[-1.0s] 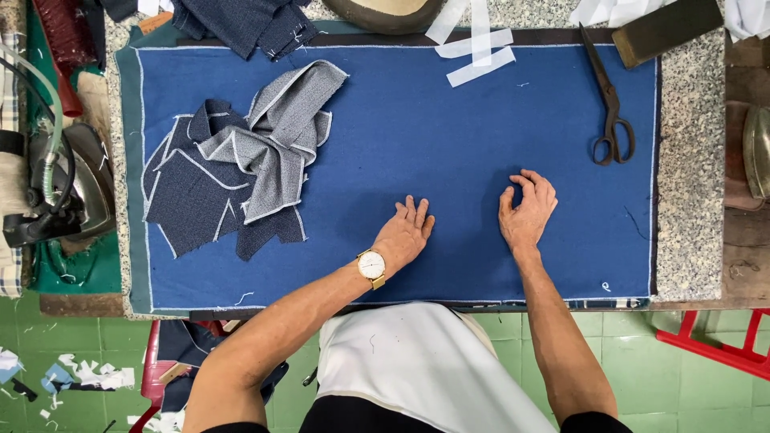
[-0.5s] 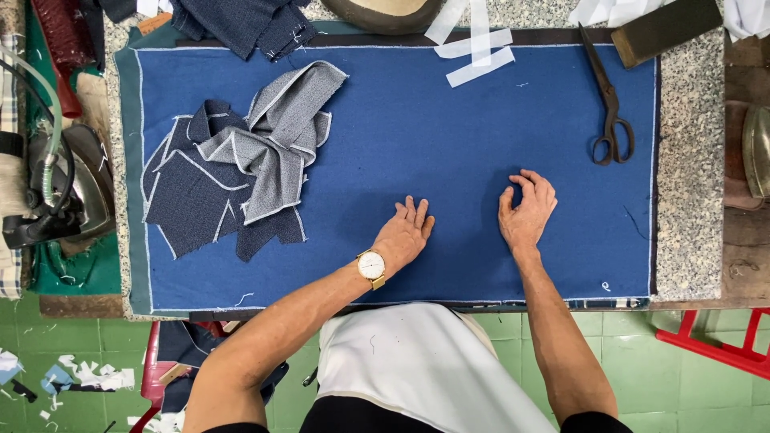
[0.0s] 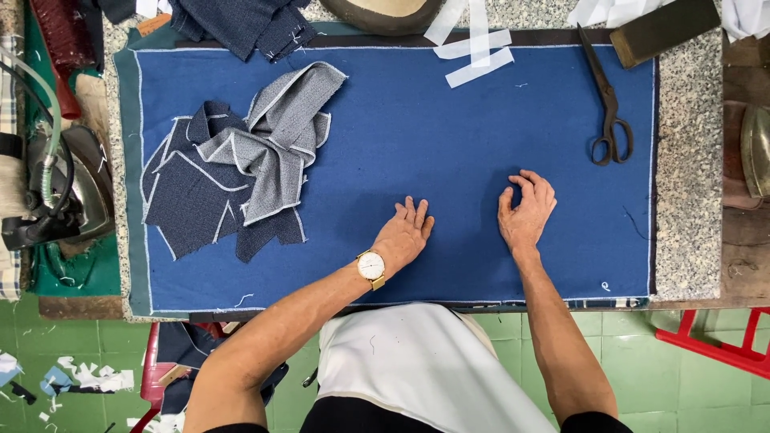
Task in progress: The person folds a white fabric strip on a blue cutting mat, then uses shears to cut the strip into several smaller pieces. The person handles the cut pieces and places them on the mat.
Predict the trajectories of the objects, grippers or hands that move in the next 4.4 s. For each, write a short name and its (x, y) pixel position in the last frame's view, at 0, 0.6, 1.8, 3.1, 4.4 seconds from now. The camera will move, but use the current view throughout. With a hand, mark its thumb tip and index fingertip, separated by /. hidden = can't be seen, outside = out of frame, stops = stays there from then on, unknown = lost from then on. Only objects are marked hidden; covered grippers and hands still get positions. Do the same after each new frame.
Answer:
grey fabric piece with white stitched edges: (261, 168) (261, 168) (261, 168) (138, 116) (172, 115)
left hand: (409, 237)/(428, 221) (410, 237)/(428, 222) (409, 238)/(427, 221) (106, 120)/(87, 104) (264, 200)/(235, 214)

